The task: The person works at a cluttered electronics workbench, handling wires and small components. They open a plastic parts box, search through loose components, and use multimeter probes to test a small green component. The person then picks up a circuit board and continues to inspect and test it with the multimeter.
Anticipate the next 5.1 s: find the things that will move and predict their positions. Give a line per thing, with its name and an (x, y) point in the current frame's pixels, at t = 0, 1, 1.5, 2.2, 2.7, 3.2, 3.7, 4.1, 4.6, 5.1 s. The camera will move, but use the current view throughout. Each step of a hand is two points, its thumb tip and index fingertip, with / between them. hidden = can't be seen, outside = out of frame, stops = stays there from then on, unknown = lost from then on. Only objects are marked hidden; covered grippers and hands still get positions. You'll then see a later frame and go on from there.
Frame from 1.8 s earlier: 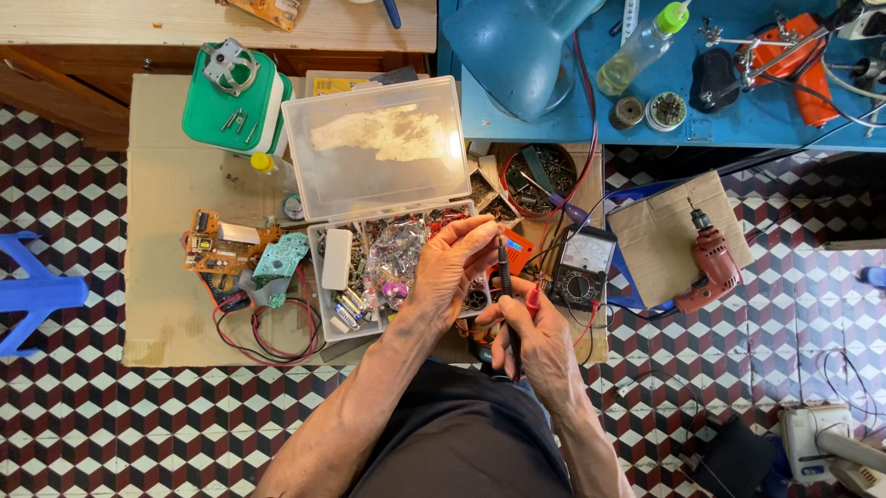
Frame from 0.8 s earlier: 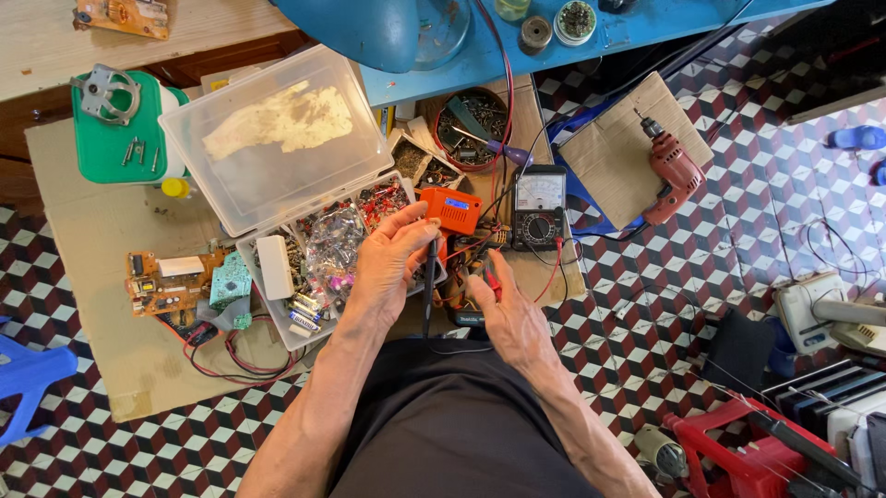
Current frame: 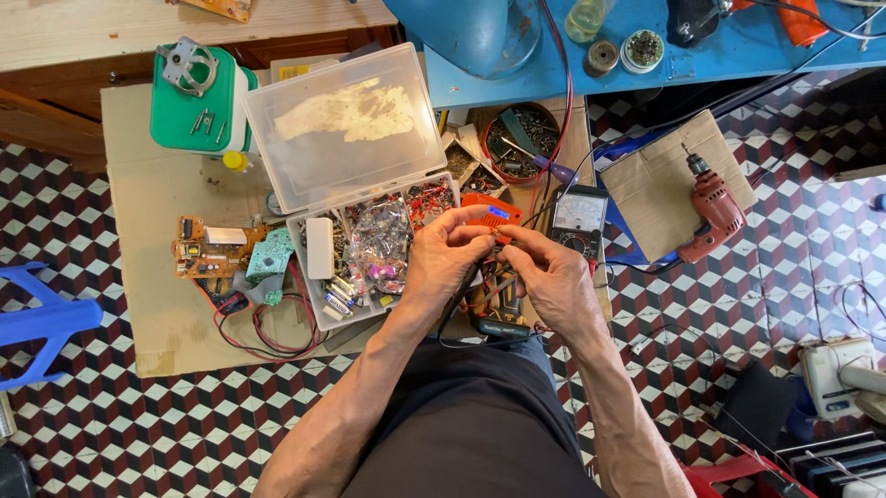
black multimeter probe: (461, 288) (473, 248) (472, 251) (476, 254) (474, 254) (475, 253) (475, 253) (474, 253) (474, 252) (489, 310)
left hand: (491, 238)/(487, 207) (495, 241)/(490, 203) (493, 245)/(489, 208) (497, 249)/(494, 213) (497, 250)/(493, 214) (496, 248)/(492, 213) (495, 248)/(493, 212) (494, 249)/(492, 213) (495, 247)/(492, 213) (492, 243)/(495, 227)
right hand: (508, 251)/(500, 230) (513, 253)/(507, 233) (509, 257)/(503, 236) (513, 261)/(507, 239) (512, 262)/(507, 240) (511, 262)/(506, 240) (513, 261)/(508, 240) (513, 261)/(507, 241) (514, 262)/(510, 237) (481, 288)/(474, 289)

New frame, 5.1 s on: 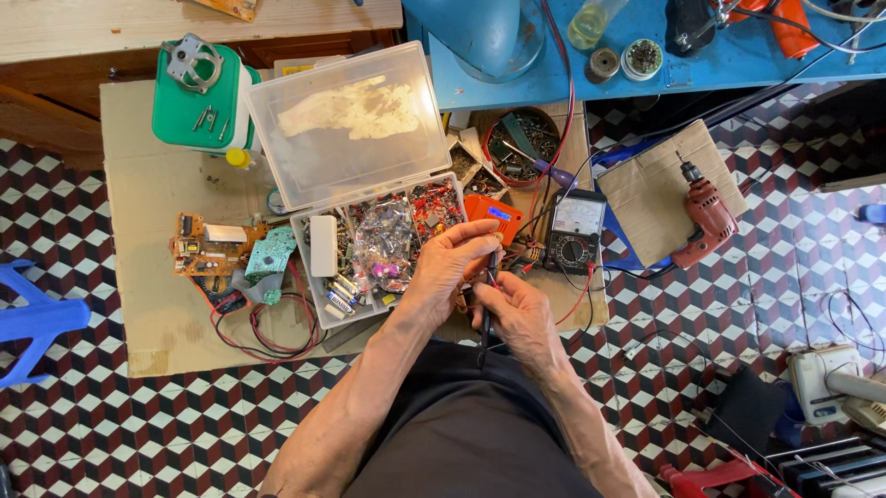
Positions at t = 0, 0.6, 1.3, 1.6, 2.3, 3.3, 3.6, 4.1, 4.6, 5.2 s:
black multimeter probe: (487, 307) (552, 276) hidden hidden hidden hidden hidden hidden hidden hidden
tiny red LED component: (498, 239) (495, 236) (494, 244) (460, 265) hidden hidden hidden hidden hidden hidden
clear plastic parts box with torn label: (379, 231) (379, 231) (379, 231) (379, 231) (379, 231) (384, 258) (402, 259) (397, 247) (320, 124) (353, 93)
left hand: (490, 240)/(493, 225) (477, 236)/(488, 229) (479, 250)/(493, 242) (446, 273)/(460, 264) (244, 143)/(248, 139) (331, 302)/(341, 299) (322, 282)/(334, 280) (306, 258)/(319, 260) (240, 91)/(246, 97) (299, 90)/(301, 95)
right hand: (479, 285)/(472, 286) (543, 254)/(550, 257) (499, 260)/(500, 244) (468, 278)/(466, 267) (447, 292)/(441, 299) (415, 295)/(420, 288) (459, 288)/(474, 296) (475, 253)/(488, 242) (400, 142)/(404, 158) (409, 107)/(413, 103)

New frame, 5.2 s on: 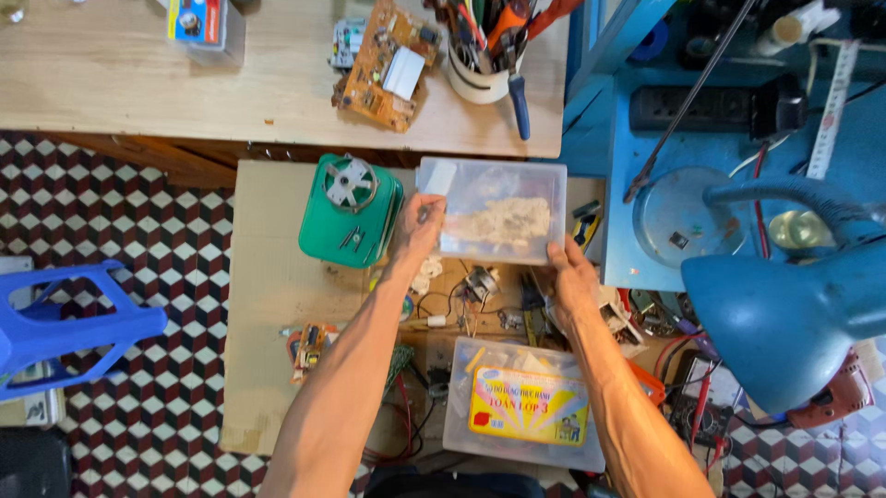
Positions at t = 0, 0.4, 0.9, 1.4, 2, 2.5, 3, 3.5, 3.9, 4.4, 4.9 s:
clear plastic parts box with torn label: (491, 210) (478, 223) stops
orange circuit board with LCD and attached green board: (313, 350) (313, 350) (313, 350) (313, 350) (340, 356) (328, 444) outside outside outside outside outside
left hand: (442, 206)/(440, 206) (458, 277)/(463, 269) (454, 495)/(460, 438) outside/(471, 483) (394, 367)/(392, 347) (355, 480)/(355, 462) outside outside outside outside outside
right hand: (553, 246)/(552, 232) (545, 301)/(544, 288) (486, 480)/(479, 465) outside outside outside outside (601, 493)/(589, 471) (567, 456)/(549, 445) (528, 442)/(525, 412) (605, 422)/(590, 415)

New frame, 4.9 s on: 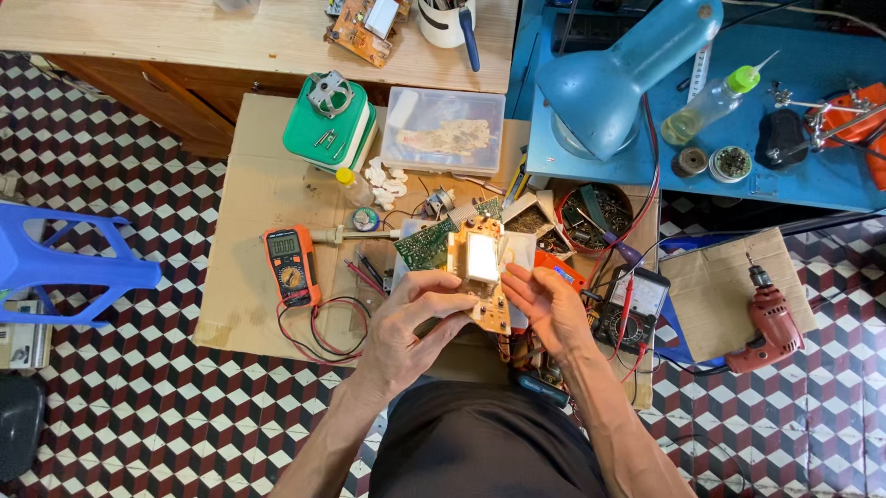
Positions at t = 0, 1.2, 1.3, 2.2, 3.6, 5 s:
orange circuit board with LCD and attached green board: (479, 270) (473, 281) (471, 271) (468, 263) (480, 246) (511, 264)
left hand: (466, 321)/(469, 301) (427, 295)/(416, 257) (421, 281)/(420, 248) (410, 272)/(419, 257) (434, 264)/(447, 261) (435, 319)/(448, 315)
right hand: (540, 271)/(529, 270) (543, 233)/(538, 235) (546, 233)/(542, 237) (547, 254)/(540, 255) (481, 276)/(474, 273) (468, 315)/(463, 305)

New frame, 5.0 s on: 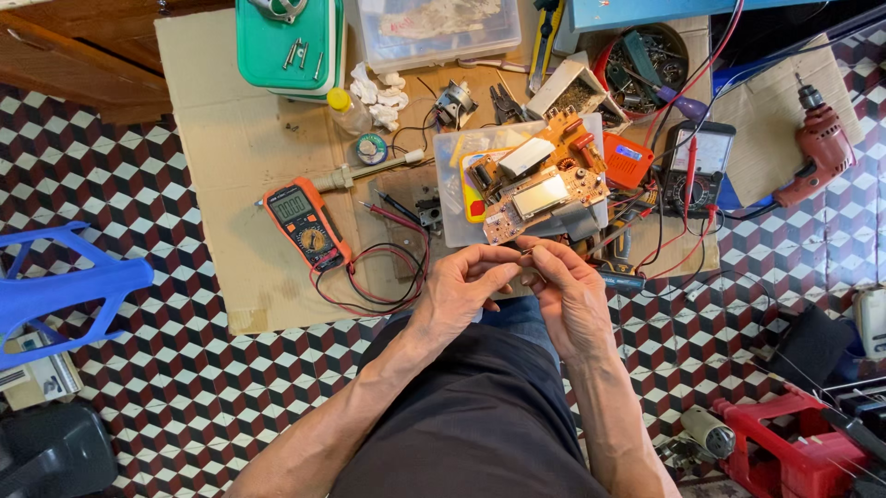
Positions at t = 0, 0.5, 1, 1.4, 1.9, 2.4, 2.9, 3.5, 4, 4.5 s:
tiny red LED component: (526, 253) (539, 250) (721, 64) (742, 25) (722, 42) (621, 125) (541, 192) (541, 207) stops
left hand: (509, 269)/(515, 258) (527, 254)/(531, 254) (688, 74)/(695, 69) (718, 41)/(719, 44) (698, 59)/(701, 60) (597, 138)/(609, 136) (524, 198)/(536, 200) (529, 214)/(532, 201) (525, 216)/(532, 206) (521, 219)/(529, 209)
right hand: (545, 254)/(530, 242) (554, 247)/(538, 235) (741, 112)/(739, 78) (749, 83)/(742, 54) (727, 93)/(717, 69) (648, 126)/(636, 112) (558, 197)/(548, 187) (559, 203)/(547, 196) (560, 206)/(547, 198) (556, 211)/(543, 204)

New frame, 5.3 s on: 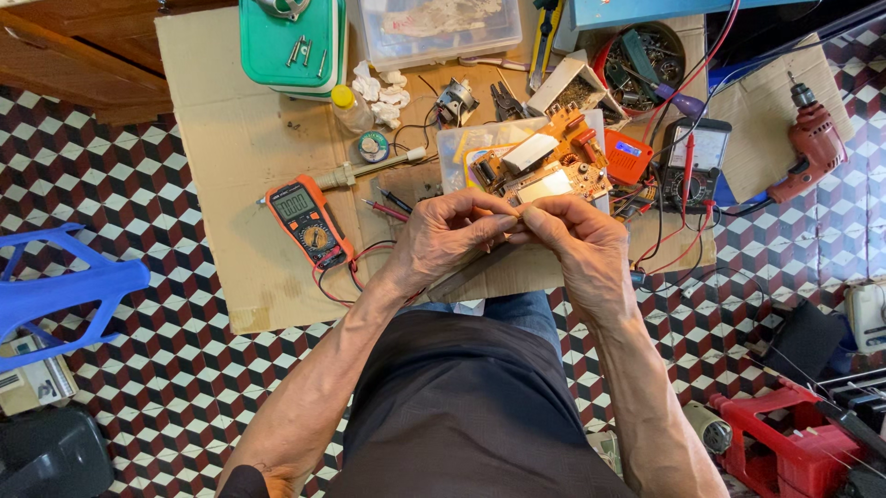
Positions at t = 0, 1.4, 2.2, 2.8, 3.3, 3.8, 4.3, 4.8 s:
tiny red LED component: (514, 219) hidden hidden hidden hidden (580, 230) (596, 225) (637, 178)
orange circuit board with LCD and attached green board: (543, 167) (545, 176) (543, 181) (533, 177) (513, 183) (526, 172) (536, 170) (530, 181)
left hand: (504, 225)/(513, 215) (493, 223)/(494, 219) (467, 200)/(449, 188) (502, 194)/(484, 178) (516, 266)/(497, 254) (554, 247)/(551, 235) (574, 243)/(564, 229) (567, 245)/(563, 232)
right hand: (535, 215)/(524, 211) (623, 195)/(622, 186) (639, 168)/(630, 164) (609, 128)/(601, 135) (583, 135)/(574, 135) (594, 222)/(581, 221) (616, 216)/(600, 215) (679, 154)/(670, 156)

